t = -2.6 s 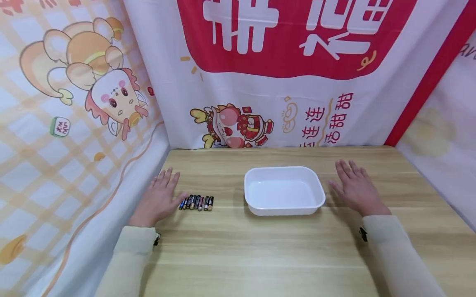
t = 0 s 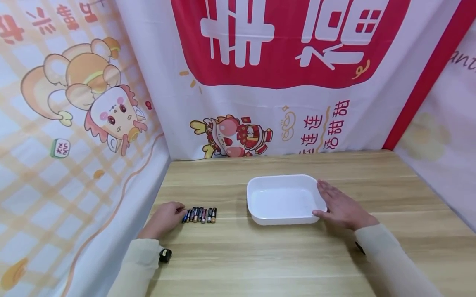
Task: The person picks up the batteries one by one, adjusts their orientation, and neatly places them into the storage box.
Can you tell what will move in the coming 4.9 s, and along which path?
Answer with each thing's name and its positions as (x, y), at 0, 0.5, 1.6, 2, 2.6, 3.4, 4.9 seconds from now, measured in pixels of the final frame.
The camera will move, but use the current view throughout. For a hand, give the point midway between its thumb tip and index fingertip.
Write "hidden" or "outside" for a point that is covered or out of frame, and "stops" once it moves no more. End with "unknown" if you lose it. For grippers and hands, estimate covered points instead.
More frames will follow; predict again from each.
blue battery: (185, 215) (183, 215) (185, 213) (182, 209) (183, 210) (193, 202) (240, 191)
left hand: (183, 209) (183, 212) (182, 211) (180, 208) (181, 208) (189, 200) (236, 189)

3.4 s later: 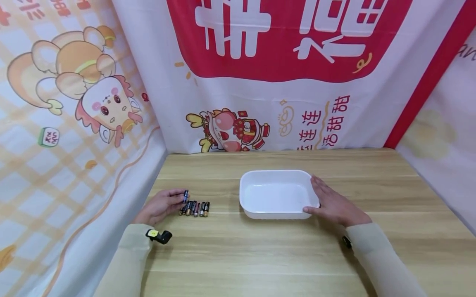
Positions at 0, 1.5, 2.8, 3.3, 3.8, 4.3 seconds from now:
blue battery: (186, 196) (233, 186) (264, 180) (272, 184) (279, 188) (288, 189)
left hand: (182, 194) (230, 184) (261, 177) (269, 180) (276, 184) (286, 187)

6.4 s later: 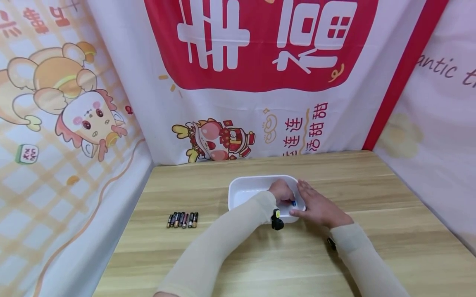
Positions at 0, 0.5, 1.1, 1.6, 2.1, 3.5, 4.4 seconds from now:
left hand: (290, 198) (288, 198) (280, 193) (265, 182) (240, 184) (184, 195) (163, 211)

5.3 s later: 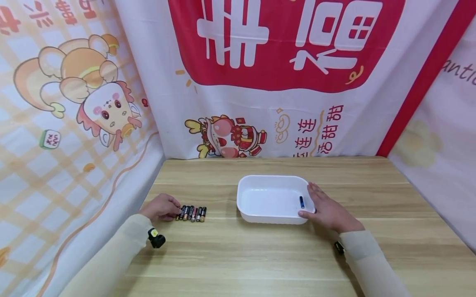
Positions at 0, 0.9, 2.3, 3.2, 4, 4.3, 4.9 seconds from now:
black and gold battery: (178, 214) (177, 213) (181, 200) (203, 192) (223, 180) (231, 180) (242, 182)
left hand: (177, 210) (176, 212) (178, 198) (200, 189) (220, 178) (228, 177) (239, 179)

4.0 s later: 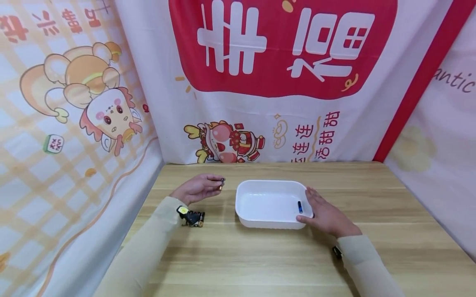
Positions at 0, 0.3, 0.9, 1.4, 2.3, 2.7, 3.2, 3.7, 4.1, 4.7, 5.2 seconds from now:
black and gold battery: (222, 185) (230, 185) (241, 187) (251, 186) (268, 186) (275, 186) (283, 189) (291, 194) (294, 198) (297, 204) (298, 207)
left hand: (219, 182) (227, 182) (237, 183) (248, 182) (264, 183) (272, 183) (279, 185) (288, 191) (291, 196) (296, 202) (296, 206)

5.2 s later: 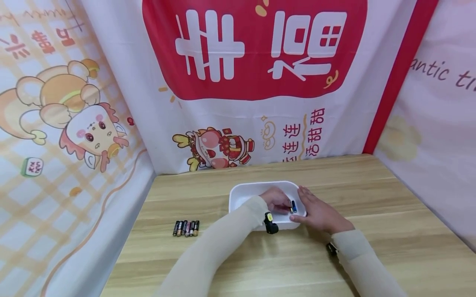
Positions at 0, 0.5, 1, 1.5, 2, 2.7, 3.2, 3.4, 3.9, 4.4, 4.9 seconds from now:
left hand: (288, 206) (287, 207) (288, 205) (284, 206) (274, 208) (256, 196) (245, 197) (243, 197) (232, 195) (215, 196) (196, 202)

